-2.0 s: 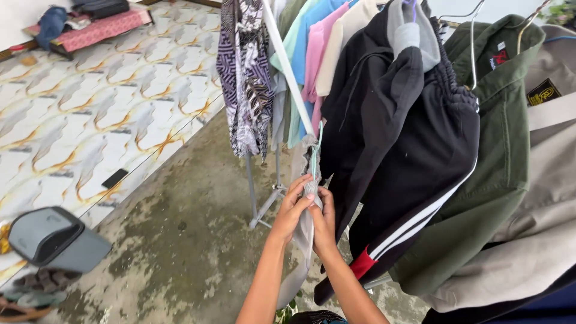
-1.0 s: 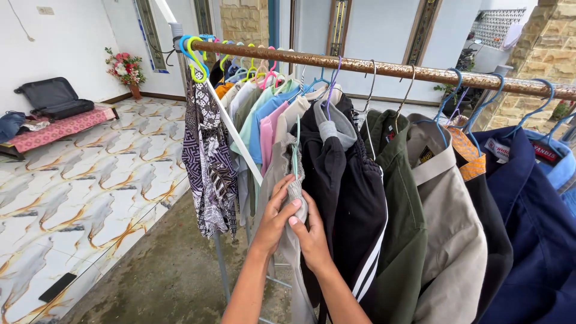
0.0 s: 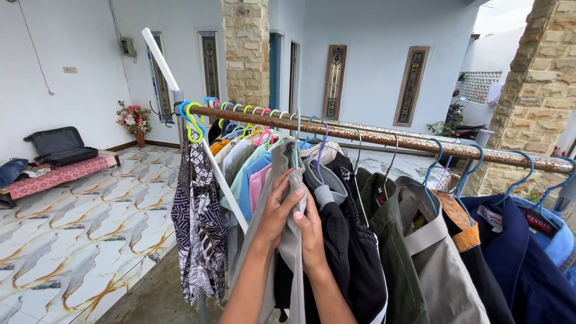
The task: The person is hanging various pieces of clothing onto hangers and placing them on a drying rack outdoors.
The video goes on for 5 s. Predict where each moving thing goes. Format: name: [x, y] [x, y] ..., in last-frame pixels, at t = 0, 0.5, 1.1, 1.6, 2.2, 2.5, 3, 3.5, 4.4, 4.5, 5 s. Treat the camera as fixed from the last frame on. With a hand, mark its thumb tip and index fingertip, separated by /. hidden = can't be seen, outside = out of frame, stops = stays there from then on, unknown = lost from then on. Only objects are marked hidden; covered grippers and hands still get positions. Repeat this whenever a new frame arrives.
gray trousers on mint hanger: [284, 238] [270, 247] [281, 232] stops
left hand: [299, 191]/[300, 174] [278, 211]/[268, 187] outside outside outside [22, 308]/[27, 302] [64, 265]/[72, 262] [117, 247]/[124, 245] [203, 188]/[209, 188] [210, 185]/[216, 186] [258, 173]/[262, 175]
right hand: [298, 213]/[299, 184] [282, 230]/[287, 205] outside outside [100, 292]/[98, 287] [99, 277]/[100, 271] [127, 264]/[131, 259] [161, 246]/[164, 243] [220, 197]/[223, 195] [225, 196]/[228, 194] [263, 186]/[266, 186]

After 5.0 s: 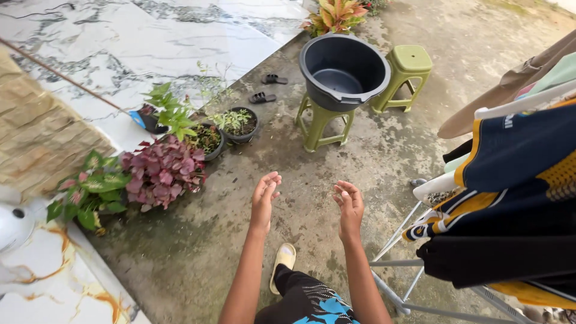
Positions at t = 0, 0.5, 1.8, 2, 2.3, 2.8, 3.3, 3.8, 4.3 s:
beige cargo trousers on purple hanger: [504, 95] [504, 95] [504, 95] [504, 95] [504, 95] [504, 95] outside outside outside
left hand: [272, 183]/[277, 174] [303, 106]/[309, 102] [424, 44]/[430, 46] [453, 39]/[460, 42] [481, 36]/[488, 39] [537, 20]/[544, 22] outside outside outside
right hand: [345, 191]/[343, 183] [373, 133]/[373, 127] [446, 78]/[450, 76] [466, 67]/[470, 65] [487, 63]/[492, 62] [532, 51]/[539, 52] outside outside outside

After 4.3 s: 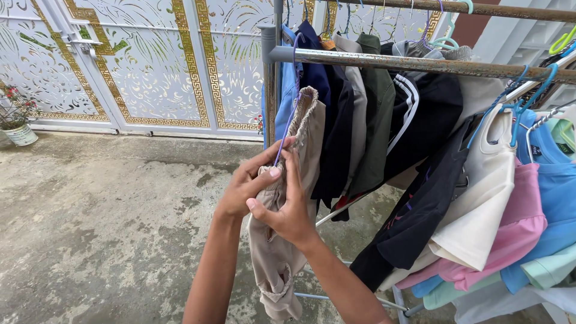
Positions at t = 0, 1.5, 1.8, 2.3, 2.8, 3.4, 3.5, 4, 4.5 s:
beige cargo trousers on purple hanger: [284, 207] outside outside [125, 228] [154, 177] [199, 141] [204, 136] [245, 115] [308, 115]
left hand: [278, 172]/[288, 140] outside [109, 304]/[130, 290] [103, 191]/[112, 182] [138, 127]/[145, 125] [186, 95]/[194, 96] [193, 90]/[201, 91] [245, 86]/[252, 88] [311, 87]/[316, 90]
right hand: [252, 203]/[284, 150] outside [129, 314]/[124, 310] [106, 198]/[104, 194] [138, 136]/[136, 135] [194, 102]/[190, 104] [202, 98]/[198, 98] [250, 93]/[247, 93] [314, 96]/[313, 95]

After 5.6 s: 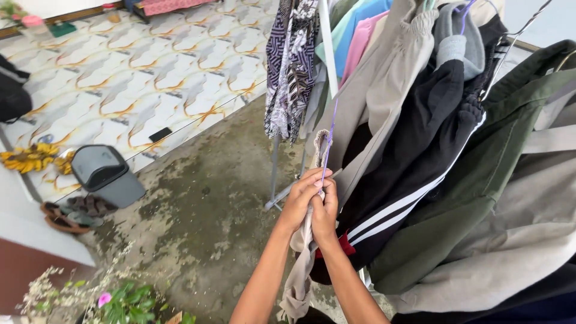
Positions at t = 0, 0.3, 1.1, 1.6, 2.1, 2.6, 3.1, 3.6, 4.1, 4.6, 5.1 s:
gray trousers on mint hanger: [383, 81] [383, 81] [383, 81] [383, 81] [383, 81] [383, 81] [411, 61] [450, 78] [424, 46] outside outside
beige cargo trousers on purple hanger: [306, 229] [317, 178] [295, 56] [254, 5] [278, 11] outside outside stops
left hand: [319, 185]/[330, 176] [336, 146]/[347, 134] [349, 23]/[369, 3] outside outside outside outside [542, 24]/[564, 8] outside outside outside
right hand: [314, 190]/[313, 183] [327, 155]/[330, 144] [343, 36]/[345, 21] outside outside outside [441, 7]/outside [516, 50]/[552, 28] [469, 27]/outside outside outside

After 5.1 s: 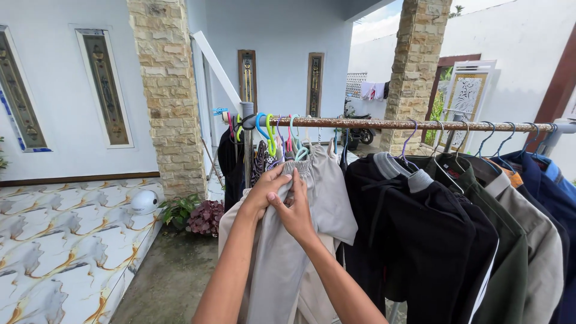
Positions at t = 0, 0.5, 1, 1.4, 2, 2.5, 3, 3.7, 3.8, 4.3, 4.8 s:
gray trousers on mint hanger: [292, 234] [298, 238] [290, 191] stops
black trousers with gray waistband: [409, 234] [409, 234] [370, 249] [360, 234] [347, 234] [324, 239] [323, 245] [322, 243] [321, 245] [288, 235] [288, 235]
black track pants with white stripes: [477, 248] [477, 248] [477, 248] [477, 248] [477, 248] [477, 248] [477, 248] [477, 248] [477, 248] [477, 248] [412, 249]
left hand: [290, 176]/[296, 166] [303, 178]/[294, 150] [372, 186]/[369, 172] [374, 176]/[374, 165] [350, 163]/[358, 151] [324, 169]/[337, 160] [325, 173]/[334, 164] [326, 172]/[334, 166] [329, 175]/[336, 166] [367, 181]/[362, 161] [437, 187]/[424, 171]
right hand: [269, 196]/[297, 168] [316, 190]/[316, 178] [382, 192]/[399, 173] [372, 203]/[375, 184] [340, 190]/[357, 163] [299, 216]/[326, 172] [306, 212]/[328, 176] [307, 208]/[329, 177] [309, 208]/[331, 178] [373, 196]/[386, 180] [436, 213]/[439, 194]

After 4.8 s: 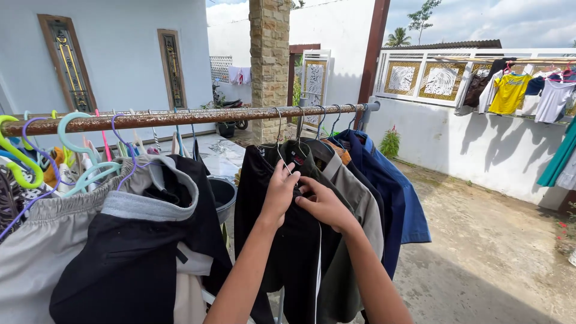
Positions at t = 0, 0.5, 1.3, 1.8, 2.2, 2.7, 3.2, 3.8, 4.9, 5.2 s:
black track pants with white stripes: [288, 234] [316, 220] [219, 262] [193, 284] [175, 254] stops
olive green shirt on hanger: [333, 243] [333, 243] [333, 243] [333, 243] [333, 243] [245, 245] [262, 235] [216, 245] [114, 262] [114, 262]
left hand: [296, 173]/[283, 159] [283, 166]/[277, 147] [208, 196]/[214, 181] [202, 207]/[183, 177] [259, 201]/[256, 180] [283, 180]/[268, 176] [269, 172]/[267, 166] [227, 191]/[227, 193] [209, 213]/[191, 183] [289, 204]/[289, 194]
right hand: [297, 201]/[297, 180] [283, 199]/[280, 173] [188, 255]/[205, 216] [203, 236]/[211, 205] [267, 208]/[281, 189] [273, 207]/[273, 200] [261, 200]/[265, 190] [210, 225]/[222, 206] [207, 238]/[211, 217] [286, 206]/[294, 190]

